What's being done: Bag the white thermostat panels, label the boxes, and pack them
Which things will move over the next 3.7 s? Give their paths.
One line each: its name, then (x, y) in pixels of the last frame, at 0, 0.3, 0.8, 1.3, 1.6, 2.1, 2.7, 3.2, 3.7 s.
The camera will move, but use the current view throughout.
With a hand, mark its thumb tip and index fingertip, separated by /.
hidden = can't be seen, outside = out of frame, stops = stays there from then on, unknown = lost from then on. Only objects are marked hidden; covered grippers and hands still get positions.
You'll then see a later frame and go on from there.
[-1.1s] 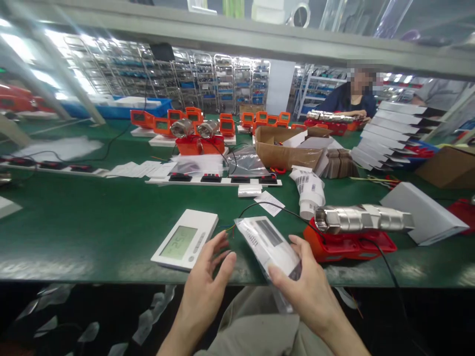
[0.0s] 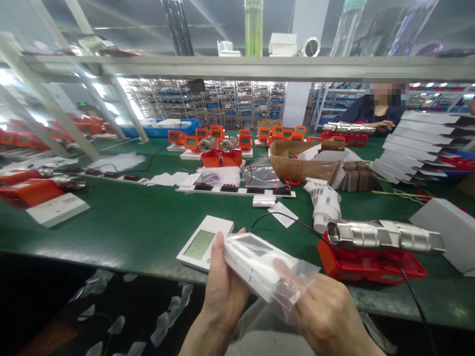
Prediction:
white thermostat panel in plastic sleeve: (263, 267) (262, 266) (257, 263) (249, 254) (253, 246) (247, 241) (236, 220) stops
left hand: (230, 234)/(246, 230) (227, 230)/(236, 220) (196, 216)/(230, 221) (249, 256)/(258, 230) (263, 254)/(244, 226) (256, 245)/(229, 218) (232, 232)/(235, 194) (232, 233)/(230, 195) (231, 233)/(230, 194)
right hand: (294, 291)/(277, 273) (303, 292)/(291, 268) (301, 249)/(282, 246) (281, 207)/(270, 199) (268, 207)/(257, 205) (279, 210)/(266, 201) (272, 219)/(269, 215) (274, 217)/(267, 219) (268, 217)/(264, 219)

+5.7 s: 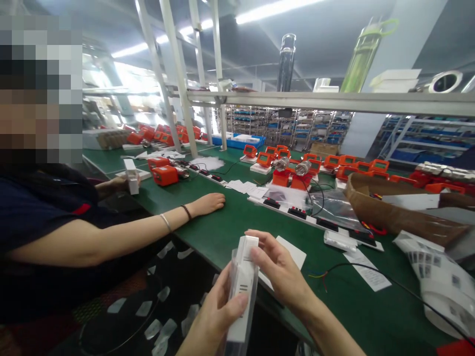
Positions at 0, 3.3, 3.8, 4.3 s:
white thermostat panel with LCD screen: (288, 257) (301, 262) (293, 251) (270, 247)
white thermostat panel in plastic sleeve: (242, 289) hidden (386, 344) (386, 344)
left hand: (243, 286)/(242, 257) (307, 282)/(280, 241) (285, 242)/(285, 244) (260, 237)/(268, 234)

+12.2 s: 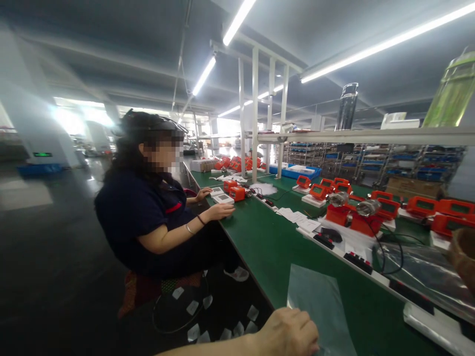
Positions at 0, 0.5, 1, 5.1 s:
clear plastic bag: (319, 309) (319, 309) (319, 309) (334, 328)
left hand: (318, 355)/(310, 339) (317, 349)/(308, 339) outside unknown

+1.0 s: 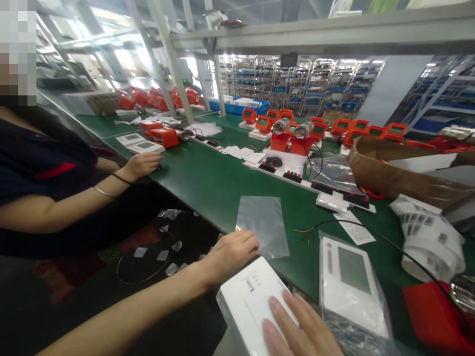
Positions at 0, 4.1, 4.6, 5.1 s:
white thermostat panel with LCD screen: hidden (272, 246) (274, 231) (275, 217)

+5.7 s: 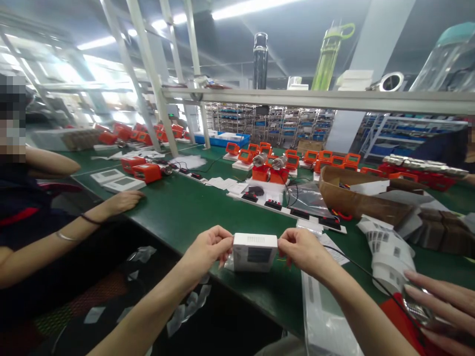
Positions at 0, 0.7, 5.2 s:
clear plastic bag: (253, 257) (263, 248) hidden
left hand: (238, 239)/(232, 242) (248, 219)/(241, 220) unknown
right hand: (281, 246)/(280, 251) (295, 226)/(298, 236) unknown

